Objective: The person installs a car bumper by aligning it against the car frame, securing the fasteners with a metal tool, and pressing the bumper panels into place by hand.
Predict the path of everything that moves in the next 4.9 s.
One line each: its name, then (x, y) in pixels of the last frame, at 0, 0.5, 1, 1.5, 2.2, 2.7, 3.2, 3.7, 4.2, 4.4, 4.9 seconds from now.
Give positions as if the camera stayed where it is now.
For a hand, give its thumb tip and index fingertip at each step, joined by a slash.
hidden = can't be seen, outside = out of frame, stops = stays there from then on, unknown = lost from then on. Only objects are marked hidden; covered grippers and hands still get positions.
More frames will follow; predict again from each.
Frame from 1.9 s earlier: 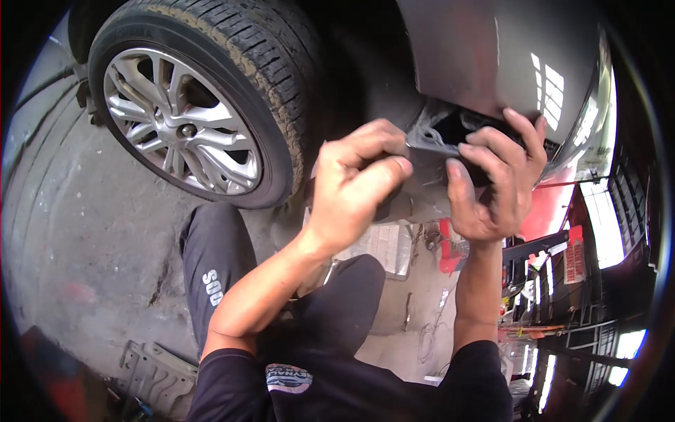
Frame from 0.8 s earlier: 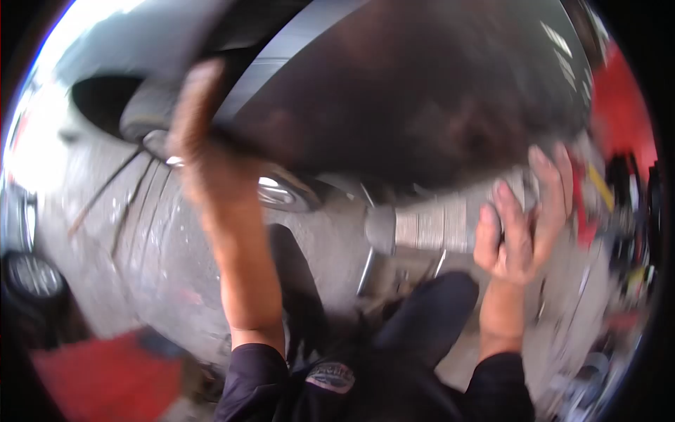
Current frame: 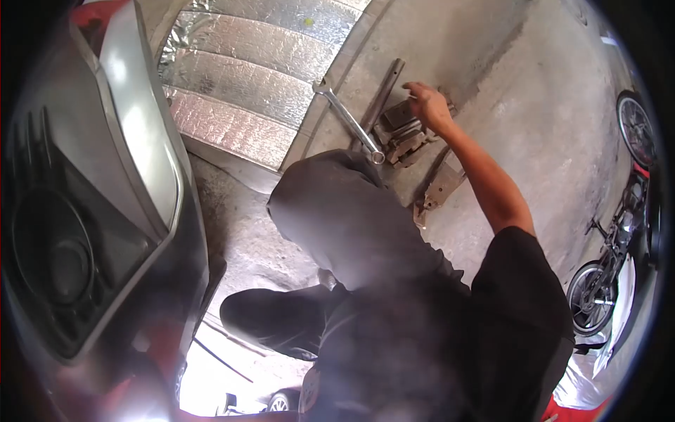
dark grey car bumper: (121, 306) (163, 320) (145, 282) (127, 407) outside outside outside outside outside outside outside
forked metal clip removal tool: hidden hidden hidden hidden (234, 421) (189, 417) (188, 419) (181, 421) outside (179, 421) outside
left hand: (149, 359)/(145, 355) (155, 392)/(152, 389) (162, 402)/(157, 399) (160, 416)/(151, 413) (180, 416)/(169, 410) outside outside/(168, 421) (180, 419)/(170, 413) (179, 421)/(172, 419) (179, 421)/(172, 420) outside/(157, 420)
right hand: (410, 102)/(405, 90) (355, 138)/(348, 131) (351, 181)/(340, 173) (329, 187)/(327, 177) outside (203, 412)/(193, 420) (199, 418)/(188, 417) (203, 419)/(184, 416) (202, 421)/outside (199, 421)/outside (188, 421)/outside

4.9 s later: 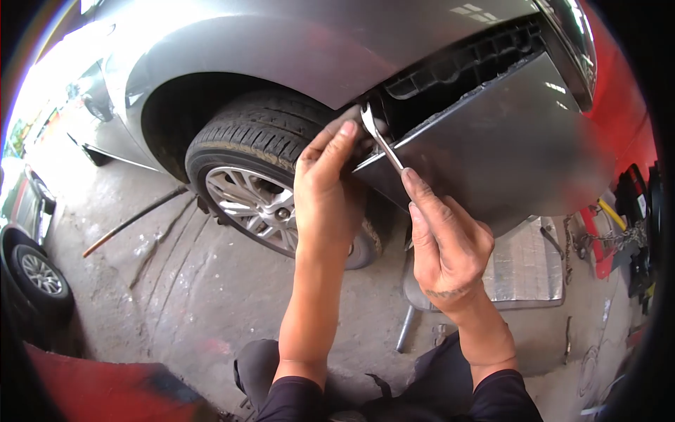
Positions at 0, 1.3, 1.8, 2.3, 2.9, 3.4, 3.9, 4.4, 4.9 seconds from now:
forked metal clip removal tool: (392, 156) (388, 150) (382, 147) (379, 140) (380, 131) (394, 137) (385, 127) (378, 128) (398, 138)
left hand: (349, 123)/(367, 112) (346, 116)/(362, 100) (344, 112)/(364, 102) (340, 108)/(368, 103) (343, 101)/(372, 106) (350, 112)/(373, 114) (348, 114)/(375, 116) (350, 107)/(372, 101) (352, 100)/(375, 100)
right hand: (426, 209)/(416, 176) (423, 204)/(415, 174) (417, 199)/(407, 168) (413, 200)/(398, 161) (418, 194)/(399, 158) (413, 186)/(404, 153) (413, 177)/(397, 141) (432, 179)/(401, 137) (416, 194)/(411, 156)

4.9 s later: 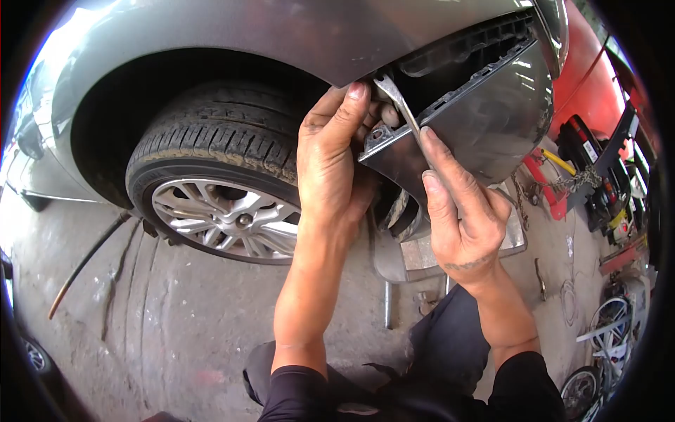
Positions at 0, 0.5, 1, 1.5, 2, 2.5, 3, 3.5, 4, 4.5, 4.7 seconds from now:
dark grey car bumper: (480, 132) (480, 132) (480, 132) (480, 132) (480, 132) (480, 132) (480, 132) (470, 116) (492, 122) (493, 117) (489, 115)
forked metal clip removal tool: (410, 119) (402, 107) (421, 87) (425, 87) (433, 131) (428, 144) (530, 139) (553, 154) (548, 156) (543, 149) hidden
left hand: (358, 77)/(380, 78) (357, 77)/(377, 78) (367, 86)/(376, 86) (364, 83)/(369, 91) (353, 106)/(357, 112) (331, 135)/(333, 99) (284, 158)/(297, 137) (419, 163)/(413, 190) (418, 190)/(413, 213) (396, 173)/(393, 191) (376, 167)/(372, 178)
right hand: (434, 178)/(430, 139) (437, 165)/(426, 125) (488, 128)/(442, 85) (490, 122)/(447, 81) (480, 154)/(445, 114) (458, 181)/(448, 141) (537, 174)/(536, 149) (545, 141)/(533, 145) (544, 141)/(528, 137) (537, 136)/(530, 127) (535, 133)/(533, 125)

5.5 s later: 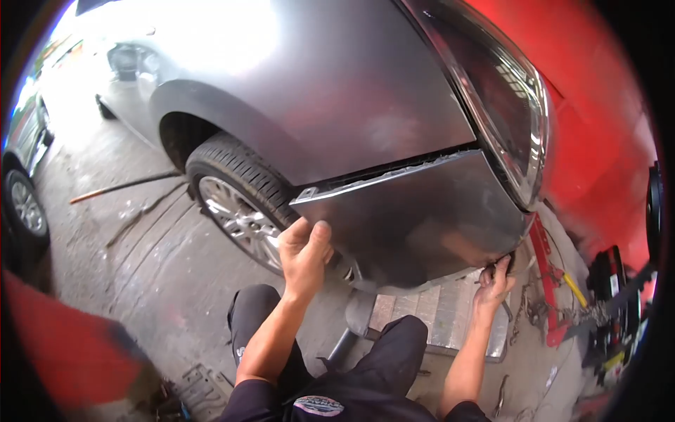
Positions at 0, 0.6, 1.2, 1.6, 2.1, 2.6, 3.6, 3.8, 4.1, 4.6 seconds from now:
dark grey car bumper: (417, 222) (410, 224) (410, 220) (405, 217) (407, 215) (425, 212) (491, 230) (493, 236) (482, 233) (465, 222)
left hand: (324, 219)/(324, 236) (323, 204)/(329, 212) (321, 203)/(330, 206) (320, 206)/(330, 204) (316, 197)/(330, 193) (346, 190)/(311, 184) (512, 205)/(479, 227) (517, 160)/(494, 187) (338, 153)/(383, 222) (422, 183)/(405, 208)
right hand: (511, 257)/(501, 259) (511, 255)/(501, 256) (510, 257)/(498, 260) (511, 255)/(496, 255) (510, 256)/(499, 261) (507, 253)/(497, 250) (499, 252)/(511, 241) (504, 251)/(515, 240) (497, 252)/(509, 243) (497, 251)/(511, 242)

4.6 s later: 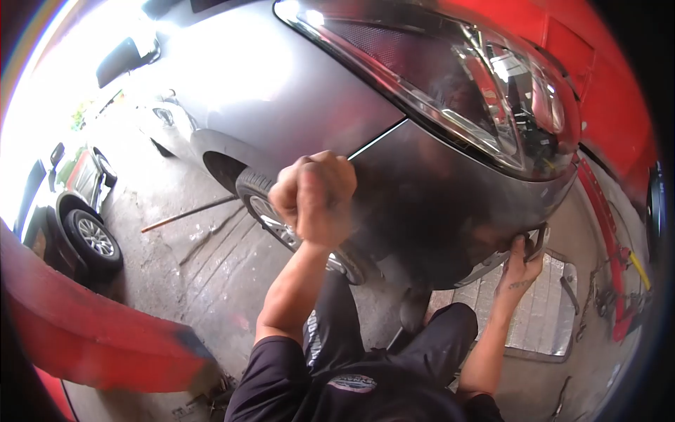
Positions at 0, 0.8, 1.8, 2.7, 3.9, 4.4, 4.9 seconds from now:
dark grey car bumper: (432, 206) (409, 208) (459, 229) (473, 227) (389, 211) stops
forked metal clip removal tool: (539, 245) (518, 253) (557, 255) (591, 234) (265, 290) (202, 260) (191, 248)
left hand: (302, 180)/(327, 202) (214, 236)/(246, 251) (422, 144)/(426, 129) (392, 123)/(390, 114) (315, 215)/(324, 221) (311, 199)/(317, 214) (327, 209)/(332, 212)
right hand: (520, 235)/(541, 222) (520, 233)/(532, 223) (524, 245)/(542, 225) (564, 205)/(582, 182) (441, 215)/(427, 172) (441, 228)/(409, 166) (444, 220)/(404, 157)

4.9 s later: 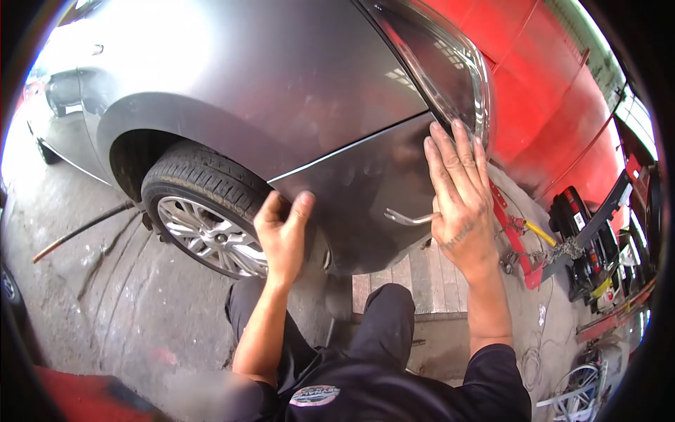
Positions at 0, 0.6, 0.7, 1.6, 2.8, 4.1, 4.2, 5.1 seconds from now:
dark grey car bumper: (369, 195) (374, 197) (374, 197) (343, 190) (366, 208) (361, 196) (362, 199) (357, 200)
forked metal clip removal tool: (417, 220) (336, 301) (326, 310) hidden (316, 335) stops
left hand: (307, 195)/(305, 200) (306, 279)/(316, 281) (329, 305)/(336, 309) (357, 317)/(353, 313) (506, 174)/(533, 161) (495, 106)/(503, 80) (498, 104)/(504, 80) (495, 102)/(498, 79)
right hand: (451, 192)/(433, 140) (364, 296)/(355, 273) (340, 320)/(338, 313) (411, 242)/(396, 234) stops

